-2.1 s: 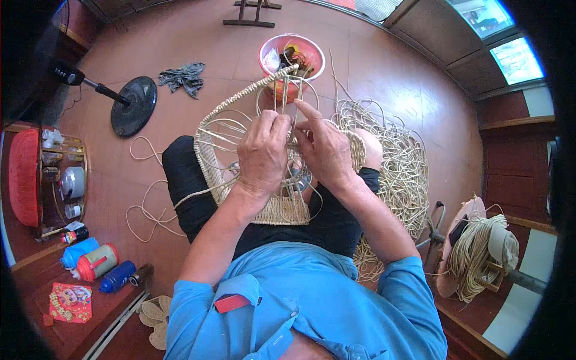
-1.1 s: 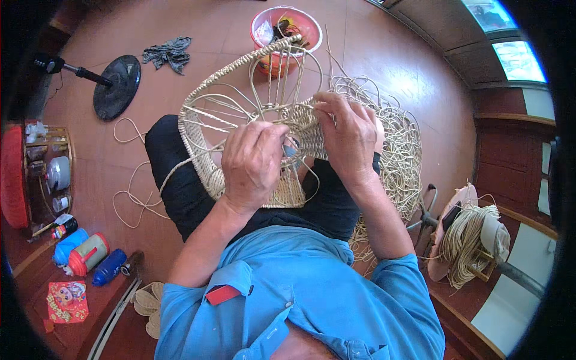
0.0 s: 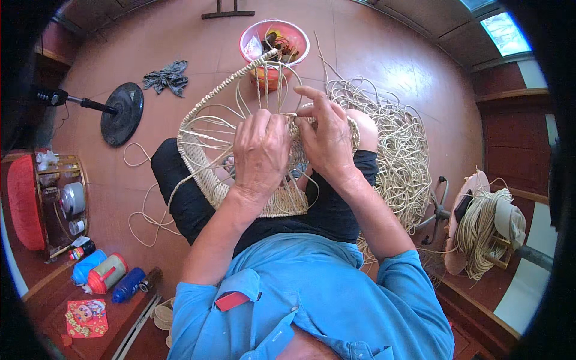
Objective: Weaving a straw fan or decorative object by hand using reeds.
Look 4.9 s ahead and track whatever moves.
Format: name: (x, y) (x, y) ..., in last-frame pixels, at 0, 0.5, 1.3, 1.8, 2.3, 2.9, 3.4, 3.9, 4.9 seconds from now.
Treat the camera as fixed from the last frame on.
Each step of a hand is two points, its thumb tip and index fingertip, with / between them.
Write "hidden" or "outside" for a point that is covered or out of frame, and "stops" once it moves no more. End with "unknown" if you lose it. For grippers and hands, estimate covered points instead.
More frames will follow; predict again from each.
long straw weaving cord: (202, 167) (198, 178) (196, 179) (195, 171) (183, 180) (177, 195) (217, 157) (215, 156) (240, 173)
left hand: (286, 127)/(284, 125) (280, 115)/(272, 114) (272, 118)/(272, 115) (271, 139)/(273, 130) (242, 144)/(243, 125) (223, 147)/(224, 143) (218, 159)/(218, 155) (213, 158)/(212, 153) (232, 177)/(232, 176)
right hand: (303, 120)/(297, 89) (288, 127)/(289, 120) (287, 129)/(288, 124) (283, 141)/(285, 132) (288, 144)/(292, 122) (284, 144)/(285, 128) (284, 143)/(283, 120) (288, 143)/(285, 108) (260, 152)/(264, 132)

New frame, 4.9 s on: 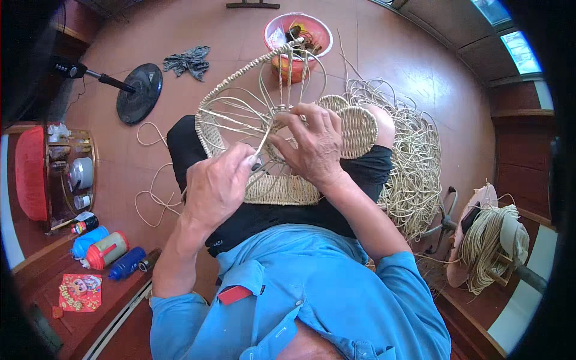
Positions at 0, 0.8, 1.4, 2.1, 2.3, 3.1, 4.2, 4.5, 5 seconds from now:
long straw weaving cord: (256, 154) (209, 76) (228, 79) (163, 195) (173, 167) (143, 143) (152, 215) (166, 177) (191, 123)
left hand: (248, 157)/(248, 156) (248, 124)/(247, 114) (267, 99)/(260, 94) (97, 240)/(105, 237) (102, 218)/(102, 219) (85, 205)/(86, 209) (84, 224)/(88, 229) (90, 235)/(91, 238) (187, 143)/(180, 130)
right hand: (278, 137)/(284, 116) (278, 121)/(283, 118) (279, 126)/(280, 116) (270, 121)/(279, 118) (272, 121)/(279, 117) (275, 119)/(281, 114) (280, 111)/(288, 108) (282, 107)/(289, 103) (286, 101)/(296, 94)

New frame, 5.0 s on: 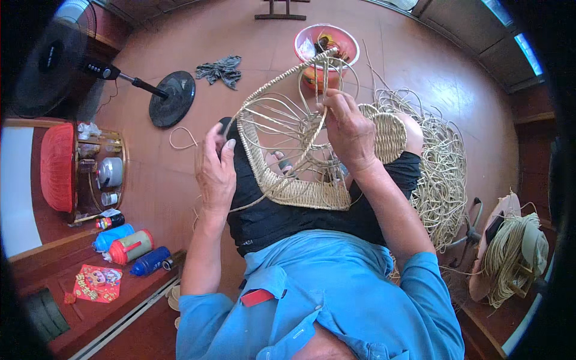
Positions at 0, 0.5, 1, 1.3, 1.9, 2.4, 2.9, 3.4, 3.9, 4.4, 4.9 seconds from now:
long straw weaving cord: (230, 124) (293, 163) (264, 144) (267, 160) (256, 177) (405, 104) (380, 99) (381, 116) (440, 160) (347, 111) (443, 140)
left hand: (226, 144)/(219, 132) (282, 188)/(286, 175) (315, 119)/(313, 114) (316, 128)/(316, 125) (318, 126)/(320, 119) (341, 119)/(339, 115) (339, 123)/(336, 118) (349, 129)/(348, 122) (351, 130)/(349, 127) (342, 135)/(345, 128) (347, 135)/(349, 129)
right hand: (321, 107)/(330, 101) (320, 106)/(329, 104) (320, 101)/(331, 97) (324, 104)/(323, 81) (339, 120)/(344, 103) (448, 106)/(453, 91) (360, 111)/(365, 83) (409, 128)/(404, 104) (501, 188)/(504, 184) (360, 120)/(359, 110) (516, 192)/(518, 191)

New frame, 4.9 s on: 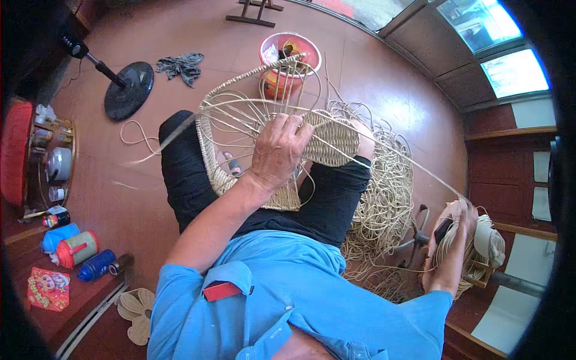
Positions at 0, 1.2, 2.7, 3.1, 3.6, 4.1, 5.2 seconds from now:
long straw weaving cord: (392, 150) (379, 169) (331, 97) (380, 163) (350, 175) (337, 139) (353, 159)
left hand: (302, 137)/(305, 131) (300, 120)/(298, 116) (299, 126)/(297, 117) (310, 126)/(305, 121) (303, 117)/(297, 115) (295, 114)/(287, 112) (296, 108)/(290, 105)
right hand: (465, 197)/(468, 196) (455, 244)/(457, 245) (316, 112)/(313, 98) (429, 189)/(428, 184) (423, 223)/(426, 220) (307, 139)/(316, 135) (379, 214)/(381, 209)

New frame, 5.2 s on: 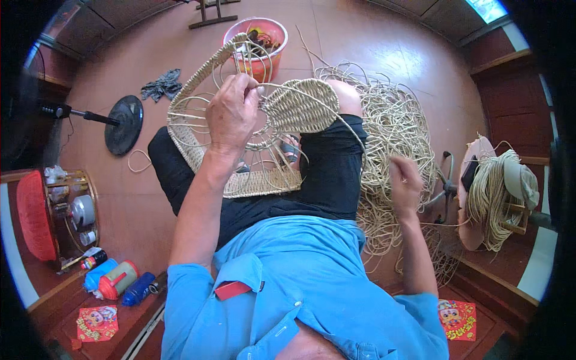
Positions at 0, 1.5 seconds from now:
long straw weaving cord: (342, 120) (317, 110)
left hand: (260, 88)/(253, 87) (232, 105)/(228, 85)
right hand: (393, 172)/(393, 166) (261, 117)/(254, 101)

